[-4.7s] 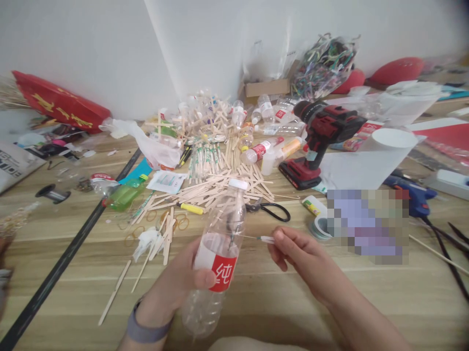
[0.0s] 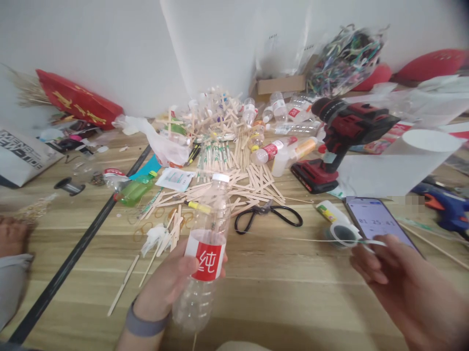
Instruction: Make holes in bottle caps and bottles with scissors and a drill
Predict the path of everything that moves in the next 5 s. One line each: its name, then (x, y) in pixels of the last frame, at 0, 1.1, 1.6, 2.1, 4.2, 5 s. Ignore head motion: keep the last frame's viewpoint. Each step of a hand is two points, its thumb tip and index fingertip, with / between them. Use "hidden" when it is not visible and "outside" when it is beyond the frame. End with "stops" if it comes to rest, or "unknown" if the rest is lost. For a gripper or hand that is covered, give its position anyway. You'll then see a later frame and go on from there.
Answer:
clear plastic bottle toy with red label and stick rotor: (204, 254) (219, 264) (194, 253) (195, 253) (203, 254) (267, 269)
white plastic pull ring on a string: (372, 246) (286, 242) (351, 247) (417, 252) (423, 266) (358, 270)
left hand: (199, 259)/(219, 242) (214, 263)/(235, 254) (184, 252)/(208, 239) (186, 252)/(211, 240) (194, 254)/(217, 246) (267, 274)/(275, 257)
right hand: (374, 229)/(383, 262) (290, 232)/(294, 263) unknown

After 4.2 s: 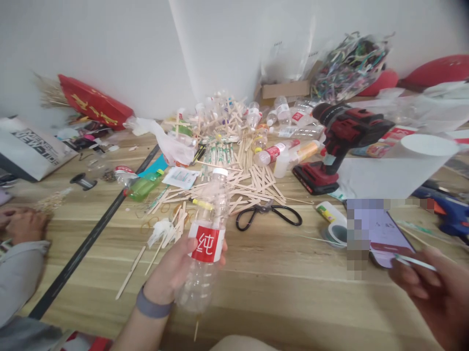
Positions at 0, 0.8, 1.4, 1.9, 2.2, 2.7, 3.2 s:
clear plastic bottle toy with red label and stick rotor: (206, 242) (263, 254) (237, 264) (158, 240) (161, 231) (191, 234) (214, 220)
white plastic pull ring on a string: (414, 262) (350, 263) (303, 264) hidden hidden hidden (290, 250)
left hand: (198, 240)/(219, 236) (262, 256)/(272, 246) (231, 271)/(246, 253) (140, 244)/(179, 235) (142, 231)/(181, 225) (167, 230)/(215, 216) (203, 226)/(220, 204)
right hand: (409, 241)/(410, 266) (279, 241)/(263, 235) (298, 239)/(279, 236) (270, 240)/(264, 232) (265, 240)/(264, 234) (272, 246)/(270, 253) (269, 262)/(257, 255)

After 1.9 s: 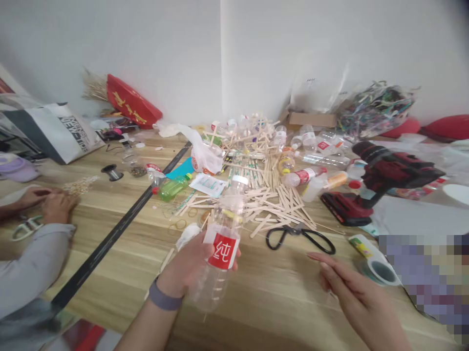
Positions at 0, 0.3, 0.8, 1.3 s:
clear plastic bottle toy with red label and stick rotor: (221, 247) (222, 237) (266, 247) (285, 237)
left hand: (214, 248)/(235, 245) (212, 235)/(234, 235) (251, 240)/(281, 233) (284, 242)/(282, 222)
right hand: (320, 266)/(306, 256) (315, 265)/(307, 258) (320, 272)/(312, 279) (318, 288)/(297, 278)

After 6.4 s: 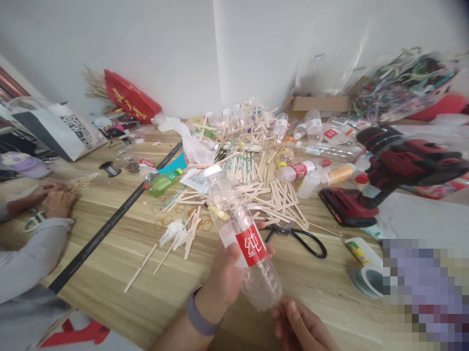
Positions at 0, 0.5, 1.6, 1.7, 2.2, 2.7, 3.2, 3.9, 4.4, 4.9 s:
clear plastic bottle toy with red label and stick rotor: (244, 240) (249, 242) (246, 264) (251, 265) (238, 261) (249, 281) (255, 288) (251, 278) (233, 265) (235, 266)
white plastic pull ring on a string: hidden hidden (374, 303) (358, 300) (353, 298) (342, 286) (332, 269) (385, 323) (386, 313) (387, 307)
left hand: (234, 241)/(249, 217) (245, 240)/(263, 232) (241, 254)/(261, 253) (248, 256)/(265, 257) (234, 249)/(252, 254) (248, 268)/(262, 262) (256, 275)/(270, 271) (251, 265)/(261, 267) (226, 251)/(249, 257) (230, 252)/(251, 260)

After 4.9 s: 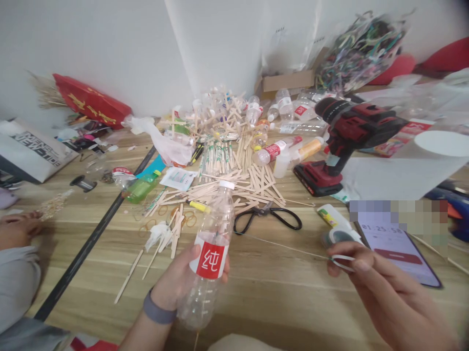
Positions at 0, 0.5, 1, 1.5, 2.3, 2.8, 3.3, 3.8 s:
clear plastic bottle toy with red label and stick rotor: (209, 255) (220, 261) (201, 250) (199, 250) (230, 246) (236, 242) (227, 237) (210, 216)
white plastic pull ring on a string: (343, 261) (300, 262) (348, 263) (383, 262) (287, 252) (272, 258) (275, 261) hidden
left hand: (200, 244)/(226, 246) (211, 246)/(237, 250) (193, 240)/(219, 241) (188, 238)/(216, 239) (214, 226)/(251, 241) (225, 223)/(258, 254) (215, 215)/(251, 235) (194, 213)/(222, 208)
right hand: (345, 258)/(333, 268) (302, 261)/(300, 281) (350, 257)/(333, 252) (394, 257)/(372, 252) (282, 232)/(288, 261) (281, 241)/(283, 269) (280, 244)/(284, 268) (267, 242)/(261, 240)

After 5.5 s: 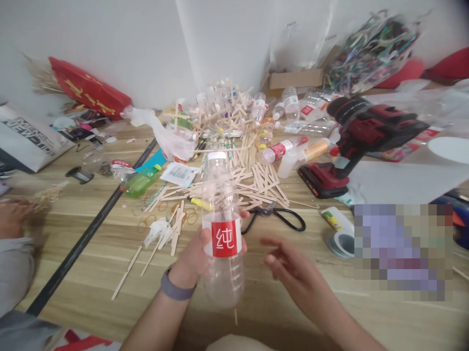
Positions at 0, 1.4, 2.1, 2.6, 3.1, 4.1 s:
clear plastic bottle toy with red label and stick rotor: (222, 232) (192, 243) (208, 240) (214, 231) (223, 223) (223, 226)
left hand: (206, 228)/(241, 218) (177, 239)/(211, 232) (195, 239)/(225, 226) (203, 230)/(229, 227) (210, 223)/(228, 214) (210, 226)/(227, 213)
right hand: (262, 254)/(256, 242) (320, 271)/(315, 268) (279, 251)/(273, 244) (279, 253)/(272, 254) (253, 294)/(259, 291) (259, 282)/(264, 293)

